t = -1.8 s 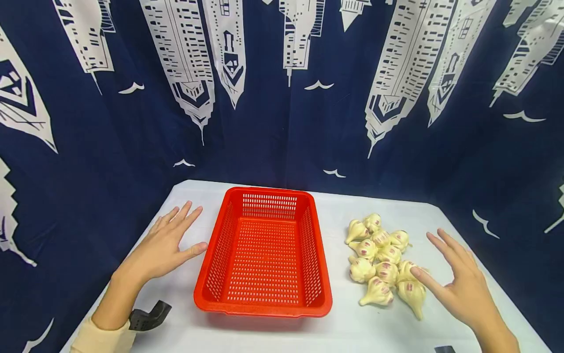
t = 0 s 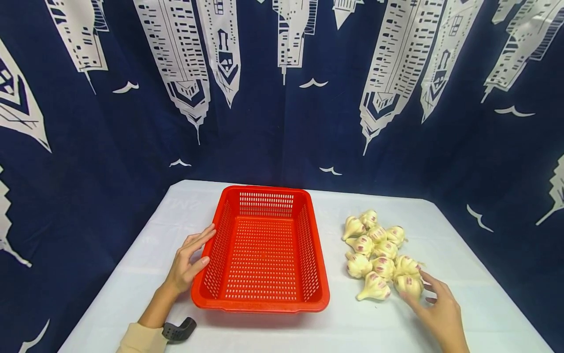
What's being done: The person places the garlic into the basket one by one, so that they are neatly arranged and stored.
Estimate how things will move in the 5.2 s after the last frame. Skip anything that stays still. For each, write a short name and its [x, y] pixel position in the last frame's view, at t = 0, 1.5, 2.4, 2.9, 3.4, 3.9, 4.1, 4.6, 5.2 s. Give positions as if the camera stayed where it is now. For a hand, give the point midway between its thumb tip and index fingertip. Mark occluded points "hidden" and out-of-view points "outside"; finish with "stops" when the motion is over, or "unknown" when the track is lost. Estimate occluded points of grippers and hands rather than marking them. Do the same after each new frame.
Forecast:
garlic bulb: [409, 285] [415, 279] [384, 253] [371, 242] [359, 232] [338, 222] [332, 220] [319, 211] [292, 203]
right hand: [416, 283] [420, 276] [386, 250] [375, 240] [365, 230] [343, 222] [337, 221] [325, 213] [296, 207]

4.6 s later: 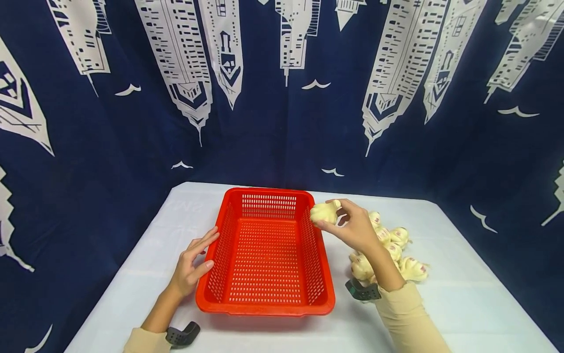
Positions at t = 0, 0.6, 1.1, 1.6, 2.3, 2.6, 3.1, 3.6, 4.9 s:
garlic bulb: [323, 213] [295, 205] [279, 197] [261, 197] [250, 213] [244, 217] stops
right hand: [328, 215] [300, 209] [285, 201] [266, 200] [255, 216] [250, 218] [251, 218] [253, 212] [281, 200]

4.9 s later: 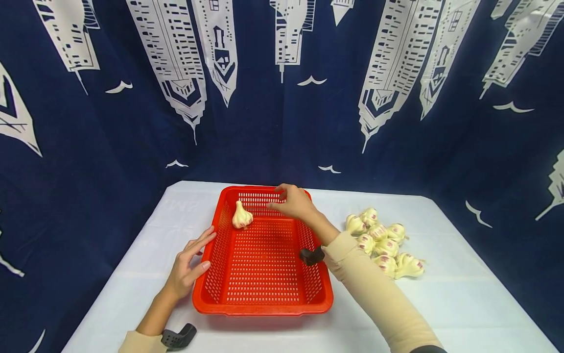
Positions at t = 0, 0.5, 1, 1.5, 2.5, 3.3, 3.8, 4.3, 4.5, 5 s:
garlic bulb: [378, 286] [378, 286] [378, 286] [378, 286] [378, 286] [379, 289] [380, 291] [374, 285] [373, 277] [370, 265]
right hand: [277, 199] [293, 198] [316, 209] [340, 232] [392, 287] [383, 289] [385, 291] [381, 285] [381, 271] [375, 260]

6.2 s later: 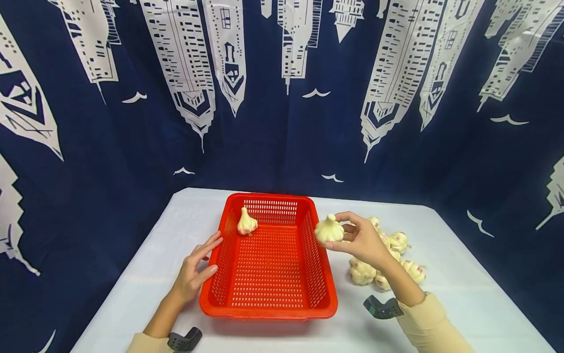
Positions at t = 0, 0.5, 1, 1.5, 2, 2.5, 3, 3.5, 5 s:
garlic bulb: [329, 231] [307, 210] [286, 199] [272, 201] [265, 214] [269, 221] stops
right hand: [335, 233] [314, 214] [292, 201] [277, 205] [272, 218] [276, 225] [273, 226] [276, 224] [289, 205]

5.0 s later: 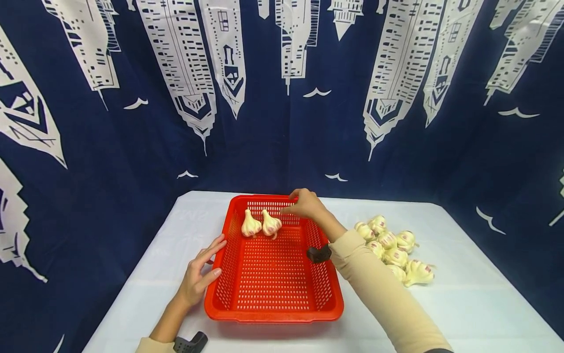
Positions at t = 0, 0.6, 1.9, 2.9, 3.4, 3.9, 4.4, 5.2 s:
right hand: [292, 206] [299, 210] [338, 221] [372, 250] [374, 261] [371, 267] [370, 268] [366, 263]

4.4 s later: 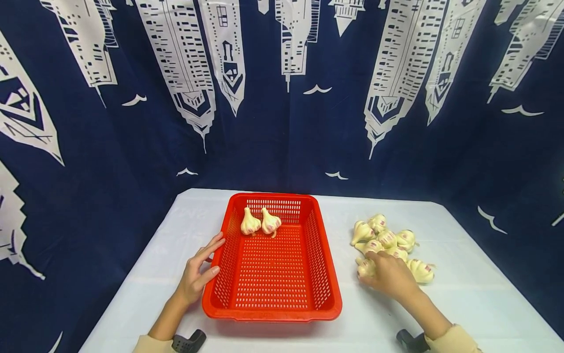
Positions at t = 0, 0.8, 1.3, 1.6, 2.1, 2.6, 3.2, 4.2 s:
garlic bulb: [367, 269] [365, 265] [360, 260] [361, 258] [358, 250] [354, 241] [347, 228] [320, 209]
right hand: [370, 268] [365, 263] [365, 261] [366, 259] [362, 250] [360, 242] [353, 229] [324, 212]

